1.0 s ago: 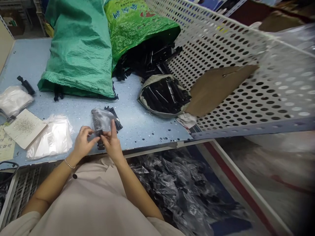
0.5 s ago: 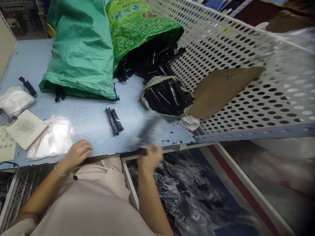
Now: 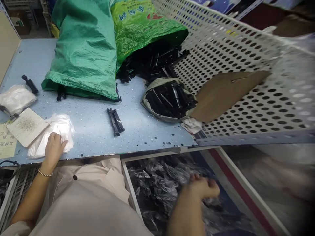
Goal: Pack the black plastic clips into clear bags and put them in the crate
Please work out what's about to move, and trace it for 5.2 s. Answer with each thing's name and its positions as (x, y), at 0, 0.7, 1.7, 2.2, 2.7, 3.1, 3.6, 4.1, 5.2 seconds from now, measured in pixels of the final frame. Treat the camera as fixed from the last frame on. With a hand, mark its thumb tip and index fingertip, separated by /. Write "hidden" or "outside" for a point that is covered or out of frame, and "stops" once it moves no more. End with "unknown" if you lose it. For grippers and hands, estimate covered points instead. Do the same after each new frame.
bunch of black plastic clips: (116, 121) (61, 134) (98, 141) (84, 132) (86, 131) (89, 133) (170, 155) hidden hidden
clear plastic bag: hidden hidden (85, 128) (87, 128) (89, 123) (93, 129) (179, 144) hidden hidden
clear plastic bag: hidden hidden hidden hidden hidden hidden (80, 133) (64, 133) (55, 136)
left hand: (65, 138)/(63, 138) (63, 139)/(61, 140) (80, 131)/(84, 121) (83, 144)/(92, 137) (86, 136)/(88, 136) (73, 123)/(74, 120) (73, 126)/(70, 129) (53, 131)/(52, 131) (33, 138)/(24, 131)
right hand: (203, 159)/(203, 157) (70, 136)/(69, 138) (101, 145)/(99, 145) (89, 136)/(94, 122) (90, 138)/(94, 122) (93, 133)/(89, 132) (174, 153)/(167, 154) (168, 148)/(167, 141) (61, 129)/(58, 126)

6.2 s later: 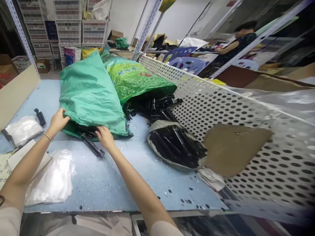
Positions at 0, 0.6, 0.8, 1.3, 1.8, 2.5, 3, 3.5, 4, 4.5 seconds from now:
bunch of black plastic clips: (93, 144) (85, 161) (84, 175) (79, 171) (91, 168) (78, 160) (82, 171) (73, 174) (67, 161) (86, 170)
left hand: (67, 118)/(66, 112) (89, 168)/(82, 155) (90, 174)/(88, 163) (83, 169)/(84, 168) (87, 175)/(87, 157) (77, 160)/(77, 150) (83, 168)/(86, 167) (82, 181)/(75, 166) (73, 167)/(67, 157) (85, 168)/(80, 155)
right hand: (96, 132)/(95, 129) (91, 171)/(92, 164) (97, 171)/(95, 165) (87, 191)/(88, 186) (92, 180)/(92, 184) (84, 158)/(82, 165) (90, 160)/(89, 161) (81, 182)/(80, 189) (76, 178)/(78, 181) (94, 131)/(94, 133)

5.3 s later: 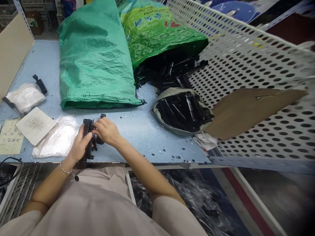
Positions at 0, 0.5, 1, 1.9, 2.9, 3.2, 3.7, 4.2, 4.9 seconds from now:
bunch of black plastic clips: (88, 139) (83, 133) (92, 137) hidden hidden hidden hidden hidden hidden
bunch of black plastic clips: hidden hidden hidden hidden hidden (109, 116) (93, 136) (92, 135) (82, 137)
left hand: (92, 131)/(90, 124) (82, 122)/(83, 119) (87, 130)/(85, 124) (89, 128)/(89, 124) (86, 133)/(80, 123) (94, 127)/(96, 122) (94, 135)/(98, 131) (95, 133)/(94, 131) (83, 128)/(87, 129)
right hand: (92, 130)/(93, 126) (87, 145)/(91, 144) unknown

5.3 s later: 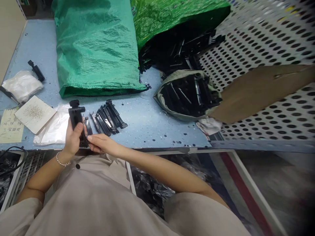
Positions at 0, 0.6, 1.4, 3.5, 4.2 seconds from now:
bunch of black plastic clips: (77, 122) (82, 127) (97, 119) hidden hidden
bunch of black plastic clips: (92, 124) (92, 124) (92, 124) (92, 124) (72, 121)
left hand: (82, 120)/(83, 118) (84, 119)/(85, 121) (74, 127)/(71, 129) (69, 128)/(68, 128) (70, 129)/(68, 130)
right hand: (89, 136)/(90, 147) (105, 123)/(104, 115) (101, 123)/(97, 121) unknown

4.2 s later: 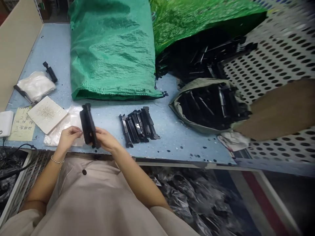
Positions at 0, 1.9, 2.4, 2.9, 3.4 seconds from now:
clear plastic bag: hidden hidden (100, 134) (118, 128) (108, 127)
left hand: (81, 132)/(78, 133) (92, 125)/(91, 127) (97, 131)/(95, 127) (104, 128)/(104, 132) (94, 128)/(94, 126)

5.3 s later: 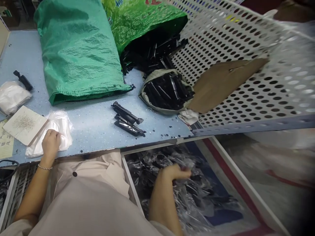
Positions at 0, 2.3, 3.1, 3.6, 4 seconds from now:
bunch of black plastic clips: (127, 112) (127, 112) (70, 131) (99, 125) (97, 139)
clear plastic bag: hidden hidden (62, 139) (82, 136) (85, 128)
left hand: (60, 134)/(59, 135) (60, 135)/(60, 137) (67, 135)/(60, 136) (74, 136)/(80, 129) (83, 133)/(87, 123)
right hand: (180, 146)/(177, 140) (180, 140)/(180, 131) (75, 134)/(71, 135) (101, 130)/(97, 130) (102, 139)/(101, 138)

